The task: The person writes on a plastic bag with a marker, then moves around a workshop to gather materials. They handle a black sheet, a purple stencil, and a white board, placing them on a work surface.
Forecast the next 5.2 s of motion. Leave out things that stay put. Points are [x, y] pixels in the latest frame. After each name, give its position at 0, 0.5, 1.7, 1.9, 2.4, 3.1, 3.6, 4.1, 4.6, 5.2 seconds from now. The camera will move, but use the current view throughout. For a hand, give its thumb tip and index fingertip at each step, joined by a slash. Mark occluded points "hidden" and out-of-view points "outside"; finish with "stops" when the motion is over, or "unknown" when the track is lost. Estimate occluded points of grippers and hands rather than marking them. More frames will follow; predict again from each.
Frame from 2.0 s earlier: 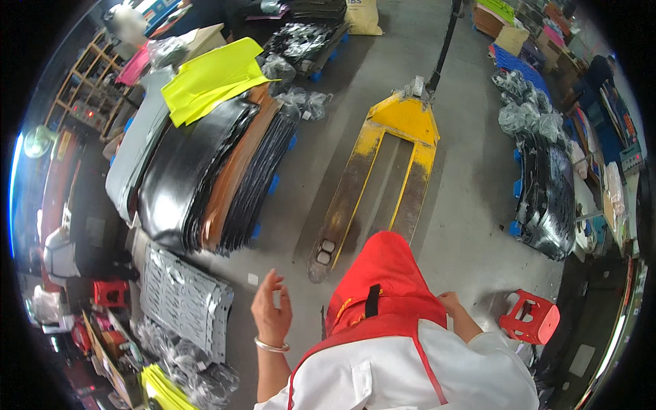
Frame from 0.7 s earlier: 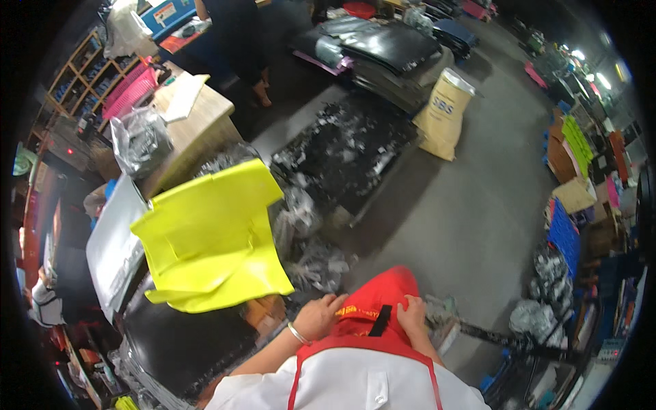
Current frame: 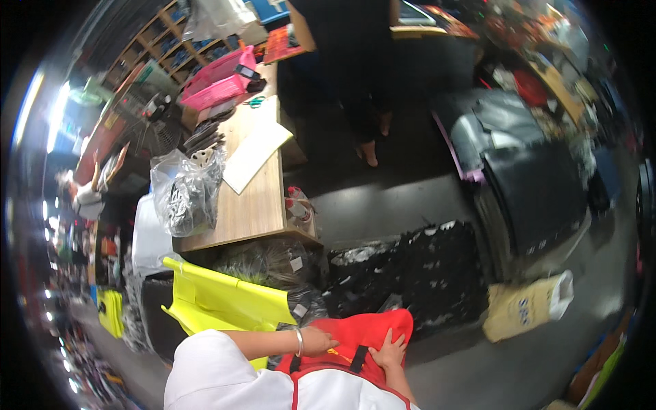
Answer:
brown metal sole-shaped cutting die: hidden [199, 148] [199, 148] [199, 148] [199, 148] [199, 148] [199, 148] [199, 148] [195, 150] [181, 136]
white and yellow printed paper sheet: [255, 156] [255, 156] [255, 152] [256, 156] [257, 161] [241, 144] stops
left hand: [325, 352]/[337, 345] [339, 247]/[343, 237] [289, 143]/[286, 143] [282, 154]/[278, 154] [269, 170]/[265, 169] [241, 144]/[237, 142] [231, 142]/[227, 141] [236, 143]/[222, 145] [232, 145]/[221, 145] [192, 140]/[186, 140]
right hand: [370, 349]/[394, 331] [443, 267]/[447, 262] [284, 107]/[281, 107] [282, 115]/[279, 115] [260, 120]/[257, 121] [215, 145]/[213, 142] [215, 151]/[216, 148] [212, 147]/[213, 143] [210, 145]/[212, 142] [214, 136]/[210, 135]

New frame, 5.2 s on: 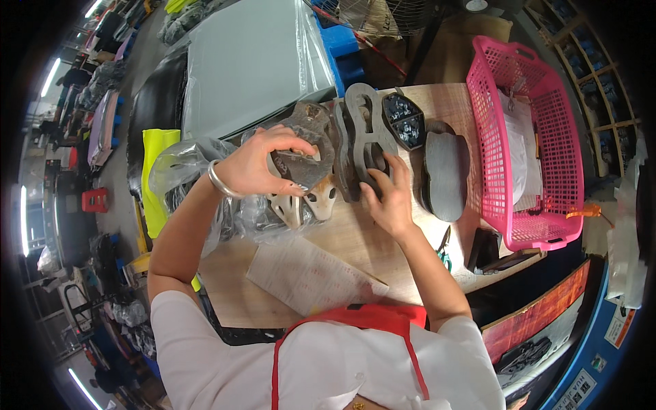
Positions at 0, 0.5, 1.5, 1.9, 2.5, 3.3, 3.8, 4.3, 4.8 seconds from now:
brown metal sole-shaped cutting die: [305, 149] [311, 87] [280, 348] [249, 372] outside [140, 394] [143, 383] [122, 360] [103, 331]
left hand: [296, 195]/[309, 156] [305, 69]/[307, 75] [221, 364]/[248, 355] [203, 387]/[217, 383] outside [143, 402]/[149, 391] [142, 384]/[146, 382] [121, 361]/[121, 357] [103, 333]/[103, 330]
right hand: [365, 186]/[371, 172] [404, 221]/[407, 215] [322, 359]/[278, 319] [280, 386]/[270, 356] outside/[232, 401] [150, 355]/[156, 351] [135, 311]/[137, 304] [145, 309]/[146, 309] [121, 305]/[121, 300]

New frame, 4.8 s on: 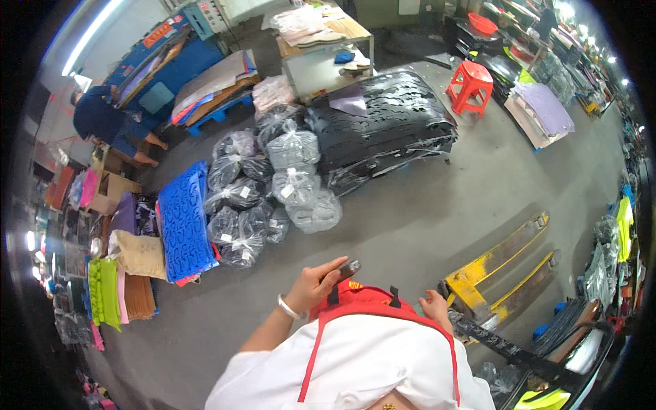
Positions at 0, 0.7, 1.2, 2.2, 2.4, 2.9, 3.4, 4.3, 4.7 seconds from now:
brown metal sole-shaped cutting die: [346, 271] [467, 109] [482, 62] outside outside outside stops
left hand: [338, 273]/[344, 258] [471, 88]/[475, 99] [483, 53]/[483, 54] outside outside outside outside [344, 28]/[343, 31] [345, 31]/[342, 32]
right hand: [419, 300]/[427, 292] [506, 179]/[508, 180] [518, 143]/[519, 147] [433, 15]/[431, 17] [423, 7]/[421, 9] outside outside outside outside

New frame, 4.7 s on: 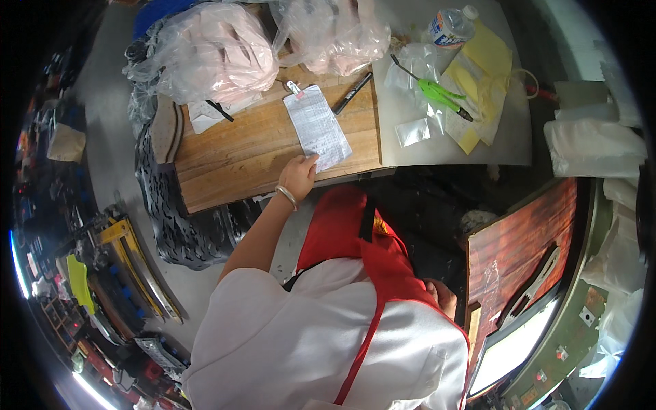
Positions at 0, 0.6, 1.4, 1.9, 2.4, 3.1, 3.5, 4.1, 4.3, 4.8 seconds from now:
left hand: [313, 166]/[316, 158] [314, 166]/[315, 158] [315, 167]/[321, 156] [314, 166]/[321, 155] [318, 168]/[321, 156] [310, 164]/[313, 158] [302, 170]/[305, 163] [309, 170]/[312, 162] [319, 177]/[322, 170] [347, 225]/[340, 212]
right hand: [429, 284]/[425, 283] [424, 281]/[422, 277] [420, 282]/[420, 274] [419, 283]/[418, 274] [418, 282]/[418, 273] [417, 277]/[419, 268] [416, 273]/[418, 262] [423, 271]/[423, 262] [434, 268]/[436, 262] [452, 289]/[451, 284]

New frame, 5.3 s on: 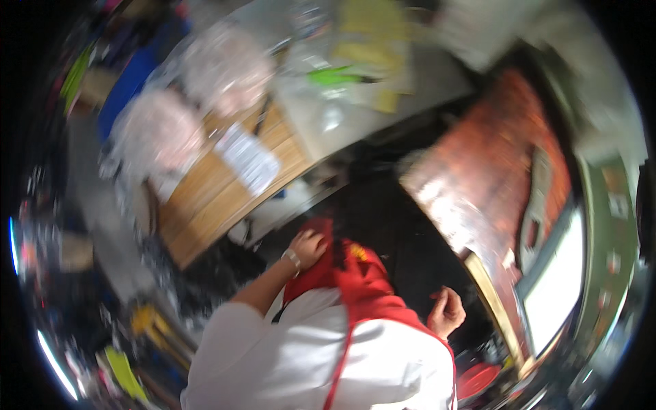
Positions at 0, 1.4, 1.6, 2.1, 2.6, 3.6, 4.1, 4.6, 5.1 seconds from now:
large white cutting board: [555, 287] [556, 290] [557, 288] [563, 301] [558, 314] [565, 364] [564, 393] [619, 308] [619, 273]
left hand: [325, 245]/[322, 236] [522, 258]/[523, 241] [520, 256]/[515, 241] [521, 275]/[519, 260] [498, 258]/[504, 244] [532, 356]/[519, 369] outside/[564, 409] unknown
right hand: [443, 291]/[442, 288] [535, 333]/[535, 335] [534, 331]/[534, 334] [534, 352]/[533, 347] [513, 379]/[513, 374] [530, 395]/[535, 383] [552, 408]/[562, 397] unknown

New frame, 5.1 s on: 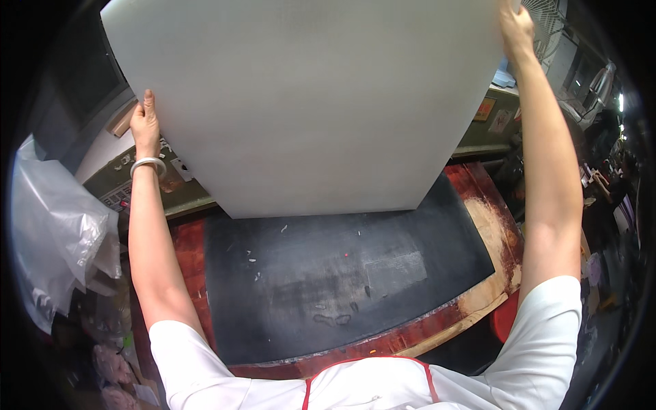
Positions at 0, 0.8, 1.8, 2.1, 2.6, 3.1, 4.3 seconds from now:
large white cutting board: [313, 97] [314, 62] [380, 57] [509, 189] [499, 286] [456, 298] [418, 303]
left hand: [149, 94]/[159, 101] [158, 107]/[180, 113] [103, 149]/[121, 132] [159, 54]/[191, 53] [477, 138]/[454, 151] [431, 231]/[437, 218] [335, 389]/[338, 391]
right hand: outside [472, 69]/[456, 77] [565, 166]/[550, 162] [589, 318]/[589, 295] [532, 384]/[525, 378] [521, 367]/[514, 365] [508, 358]/[499, 354]

